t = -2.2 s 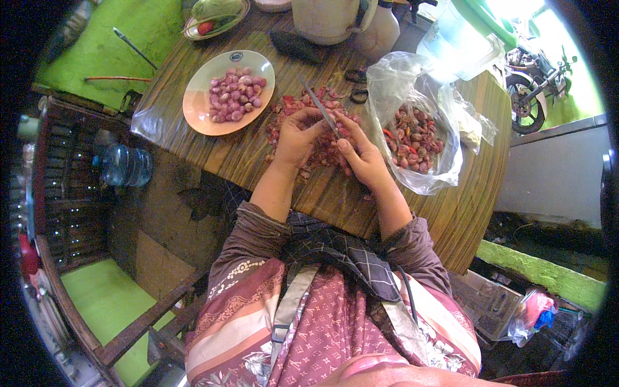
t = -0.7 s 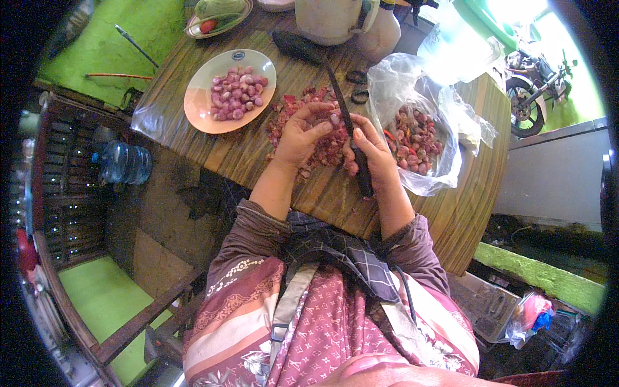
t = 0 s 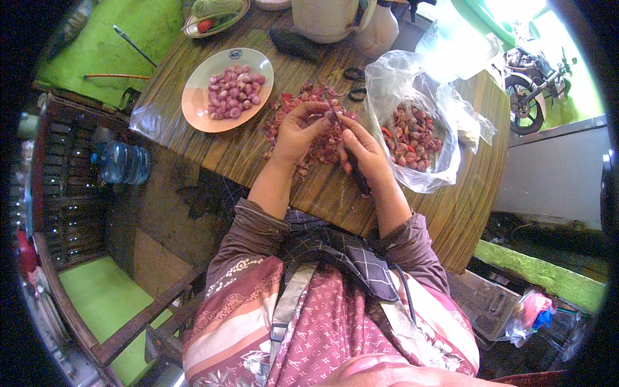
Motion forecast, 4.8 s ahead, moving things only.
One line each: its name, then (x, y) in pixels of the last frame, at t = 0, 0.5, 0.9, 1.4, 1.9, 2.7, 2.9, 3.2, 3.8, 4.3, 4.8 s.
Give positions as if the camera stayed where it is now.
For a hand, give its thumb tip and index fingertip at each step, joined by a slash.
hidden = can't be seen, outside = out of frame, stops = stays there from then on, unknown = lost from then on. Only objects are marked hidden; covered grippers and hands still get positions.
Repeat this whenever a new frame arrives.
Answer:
black-handled kitchen knife: (343, 135) (341, 131) (347, 125) (352, 124) (347, 128) (349, 129) (344, 130) (345, 160) (340, 124) (351, 129) (347, 133)
small purple shallot: (330, 116) (330, 117) (324, 115) (317, 117) (328, 117) (233, 77) hidden hidden hidden hidden hidden
left hand: (327, 121)/(327, 108) (326, 120)/(326, 106) (322, 116)/(327, 105) (319, 114)/(327, 103) (330, 124)/(329, 113) (243, 76)/(243, 65) (273, 67)/(275, 55) (405, 132)/(411, 128) (416, 135)/(421, 128) (331, 112)/(332, 99) (329, 116)/(331, 104)
right hand: (345, 132)/(335, 117) (345, 133)/(336, 115) (352, 126)/(343, 112) (358, 122)/(349, 111) (357, 124)/(340, 114) (352, 123)/(346, 111) (346, 125)/(340, 114) (339, 127)/(339, 108) (340, 123)/(339, 111) (355, 125)/(346, 110) (347, 134)/(340, 113)

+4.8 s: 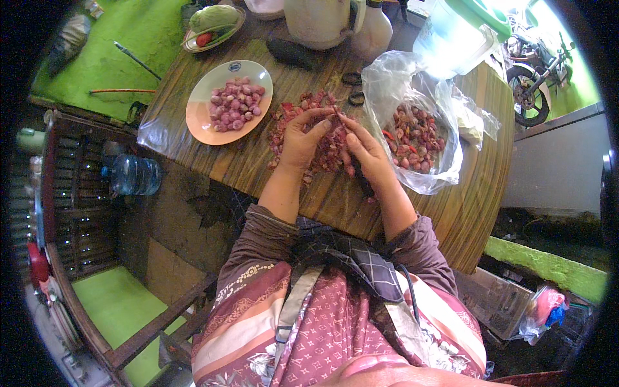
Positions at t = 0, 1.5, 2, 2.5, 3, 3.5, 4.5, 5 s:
right hand: (347, 139)/(340, 119) (364, 127)/(355, 121) (350, 139)/(342, 117) (351, 135)/(348, 124) (351, 139)/(345, 118) (349, 137)/(344, 118) (344, 142)/(339, 123) (349, 134)/(342, 118)

